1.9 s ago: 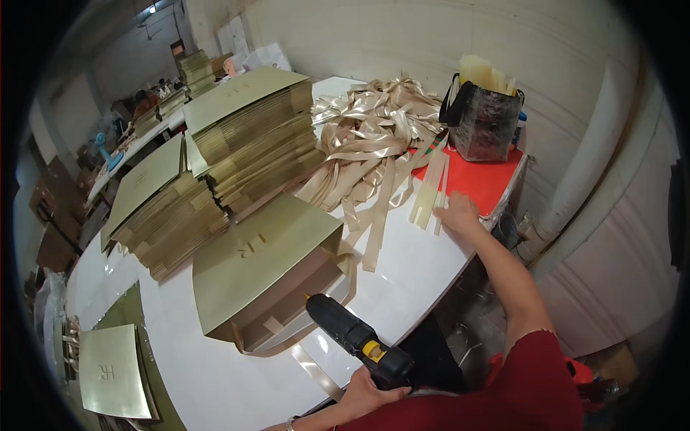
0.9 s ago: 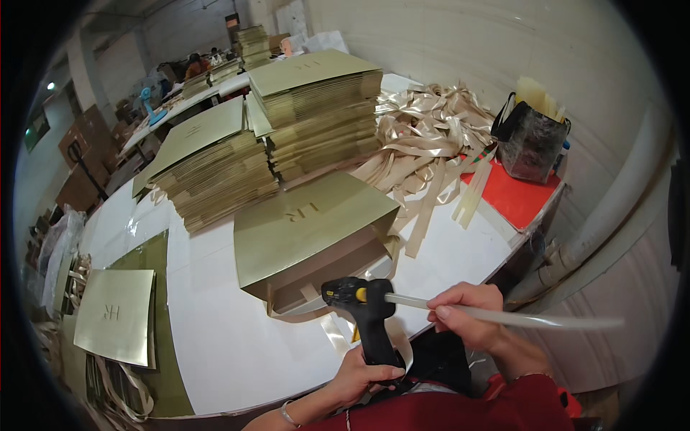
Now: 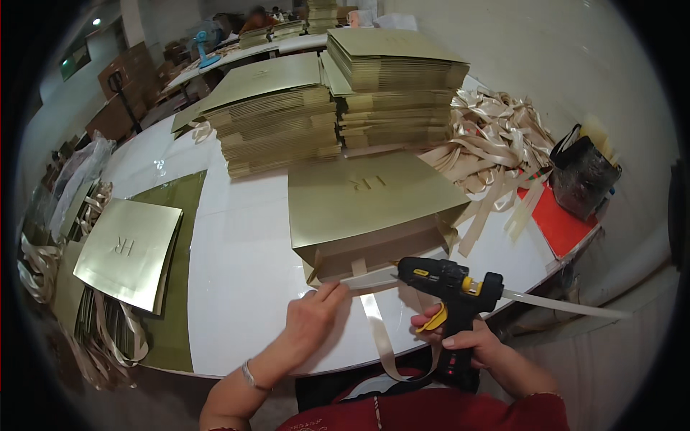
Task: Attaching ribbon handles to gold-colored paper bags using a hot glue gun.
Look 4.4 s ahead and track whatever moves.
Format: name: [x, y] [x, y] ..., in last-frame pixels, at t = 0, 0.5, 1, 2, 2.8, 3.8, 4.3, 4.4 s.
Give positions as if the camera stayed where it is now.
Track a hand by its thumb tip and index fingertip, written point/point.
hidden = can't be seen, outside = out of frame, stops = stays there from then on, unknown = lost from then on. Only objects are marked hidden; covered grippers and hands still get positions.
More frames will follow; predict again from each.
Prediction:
black and yellow hot glue gun: [455, 296] [431, 303] [431, 288] [451, 266] [573, 294] [575, 283] stops
translucent glue stick: [563, 305] [544, 288] [551, 281] [559, 274] [619, 328] [615, 248] stops
gold paper bag: [372, 210] [373, 212] [372, 210] [367, 208] [374, 218] [350, 204] stops
left hand: [338, 302]/[341, 294] [343, 306]/[344, 304] [344, 306]/[348, 302] [349, 317]/[353, 310] [339, 308]/[337, 307] [342, 270]/[337, 264] [362, 276]/[351, 286] [357, 280]/[344, 285]
right hand: [449, 344]/[431, 312] [429, 347]/[417, 324] [434, 341]/[420, 315] [450, 309]/[447, 295] [560, 293]/[562, 293] [394, 268]/[399, 270] [395, 276]/[395, 269] [404, 273]/[402, 266]

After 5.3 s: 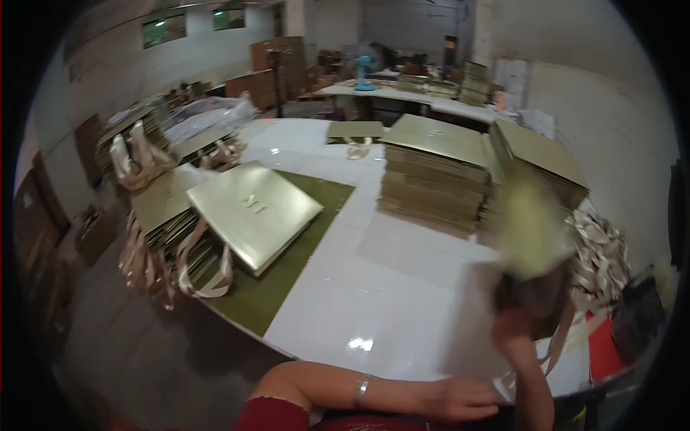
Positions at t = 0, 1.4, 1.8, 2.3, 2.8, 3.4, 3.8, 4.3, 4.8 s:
gold paper bag: [533, 242] [460, 287] [470, 281] [470, 281] [470, 281] [470, 281] [470, 281] [472, 281] [483, 282]
champagne satin ribbon: hidden [551, 330] [552, 324] [497, 384] [503, 368] [506, 349] [435, 358] [423, 402] [442, 400]
left hand: [467, 417]/[490, 402] [427, 296]/[430, 294] [459, 319]/[481, 301] [465, 386]/[470, 384] [485, 400]/[486, 393] [390, 355]/[388, 358] [298, 292]/[304, 290] [483, 331]/[479, 322] [495, 315]/[489, 313]
right hand: [490, 326]/[497, 313] [554, 278]/[550, 272] [538, 329]/[535, 331] [520, 349]/[524, 332] [528, 332]/[528, 325] [580, 325]/[575, 324] [532, 348]/[528, 348] [494, 344]/[489, 347] [499, 326]/[493, 332]

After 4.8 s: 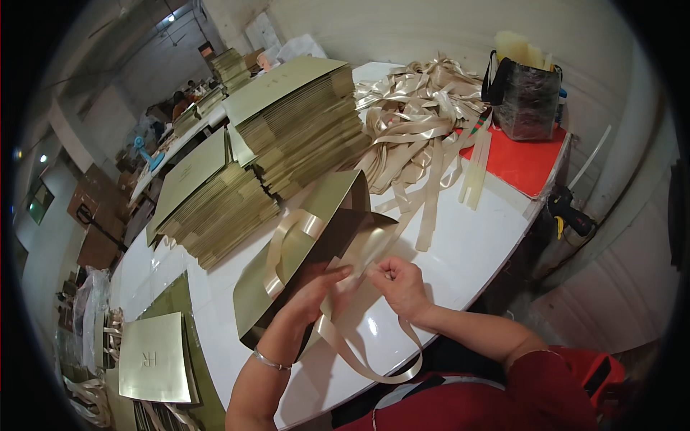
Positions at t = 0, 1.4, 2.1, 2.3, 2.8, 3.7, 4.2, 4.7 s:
gold paper bag: [307, 259] [279, 281] [286, 264] [285, 265] [296, 266] [303, 265] [304, 267] [314, 237]
champagne satin ribbon: [383, 377] [395, 402] [385, 397] [385, 399] [387, 398] [388, 398] [388, 395] [404, 368]
left hand: [350, 270]/[351, 266] [354, 369]/[358, 357] [298, 322]/[306, 325] [294, 317]/[305, 321] [308, 323]/[319, 326] [309, 326]/[317, 330] [296, 336]/[291, 332] [313, 330]/[313, 320]
right hand: [368, 271]/[372, 277] [347, 343]/[345, 337] [288, 302]/[297, 288] [285, 301]/[294, 290] [307, 314]/[312, 306] [307, 317]/[315, 314] [312, 342]/[295, 322] [408, 250]/[407, 247]

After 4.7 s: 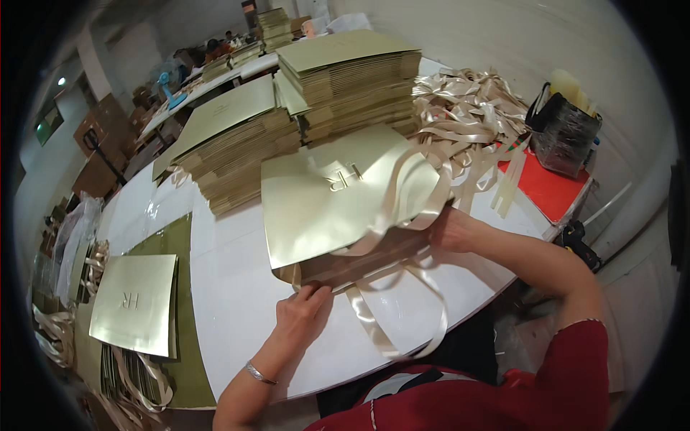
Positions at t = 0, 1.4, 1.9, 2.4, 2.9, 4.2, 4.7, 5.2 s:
black and yellow hot glue gun: [578, 244] [578, 244] [578, 244] [578, 244] [578, 244] [578, 244] [573, 253] [462, 279]
translucent glue stick: [607, 205] [607, 205] [607, 205] [607, 205] [607, 205] [607, 205] [614, 259] [573, 275]
champagne satin ribbon: [410, 356] [421, 369] [422, 365] [421, 366] [421, 365] [408, 366] stops
left hand: [326, 300]/[329, 290] [337, 293]/[335, 285] [337, 293]/[334, 282] [337, 290]/[333, 282] [337, 289]/[332, 282] [333, 287]/[335, 272] [404, 286]/[402, 262] [400, 290]/[399, 271]
right hand: [433, 241]/[432, 238] [415, 220]/[392, 213] [356, 169]/[371, 170] [404, 244]/[404, 235] [404, 244]/[406, 239] [529, 226]/[541, 211] [567, 255]/[562, 249] [456, 324]/[449, 308]

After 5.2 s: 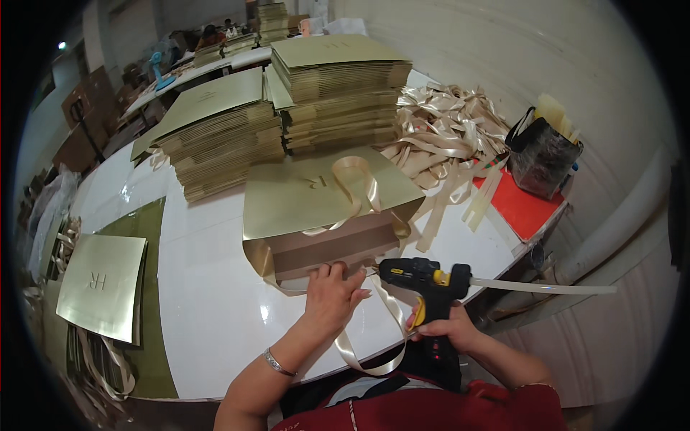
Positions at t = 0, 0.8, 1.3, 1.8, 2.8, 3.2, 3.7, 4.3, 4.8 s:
black and yellow hot glue gun: [429, 286] [414, 288] [382, 293] [370, 292] [344, 269] [341, 264] [355, 268] [424, 251] [547, 271]
translucent glue stick: [541, 288] [518, 292] [470, 280] [440, 274] [389, 249] [384, 251] [424, 253] [464, 234] [602, 283]
champagne satin ribbon: [374, 371] [382, 371] [386, 370] [384, 370] [392, 367] [393, 366] [391, 367] [388, 368] [385, 369]
left hand: [365, 294]/[366, 274] [299, 305]/[301, 299] [305, 304]/[305, 302] [306, 305]/[306, 305] [307, 308]/[306, 308] [309, 308]/[308, 307] [308, 309]/[308, 307] [305, 307]/[305, 306] [299, 305]/[297, 301]
right hand: [420, 331]/[414, 314] [420, 334]/[411, 309] [392, 336]/[383, 317] [393, 335]/[380, 317] [369, 307]/[353, 290] [361, 300]/[349, 288] [364, 307]/[361, 296] [431, 298]/[434, 277] [533, 278]/[535, 279]

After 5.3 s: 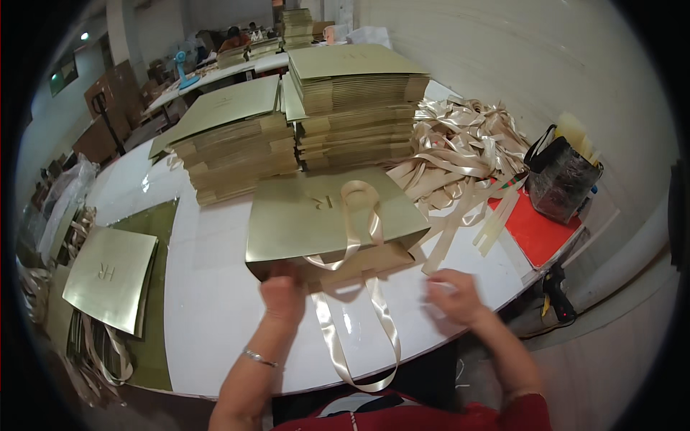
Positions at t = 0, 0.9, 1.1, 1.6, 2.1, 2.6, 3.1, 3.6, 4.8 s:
gold paper bag: [332, 224] [324, 228] [312, 230] [305, 229] [105, 284] [89, 281] [68, 316] [80, 314] [53, 289]
champagne satin ribbon: [369, 387] [367, 394] [367, 395] [375, 372] [167, 372] hidden hidden hidden hidden
gold paper bag: [109, 277] [109, 277] [109, 277] [109, 277] [107, 281] [104, 286] [78, 316] [92, 312] [67, 275]
left hand: [303, 276]/[304, 273] [325, 301]/[310, 291] [297, 321]/[295, 305] [273, 287]/[266, 270] [117, 324]/[113, 323] [99, 322]/[90, 319] [62, 350]/[64, 354] [78, 350]/[82, 350] [83, 327]/[75, 320]
right hand: [424, 285]/[424, 279] [369, 283]/[379, 286] [375, 303]/[367, 294] [383, 258]/[381, 248] [239, 289]/[236, 285] [244, 298]/[241, 295] [127, 267]/[132, 259] [118, 281]/[122, 272] [287, 149]/[280, 115]

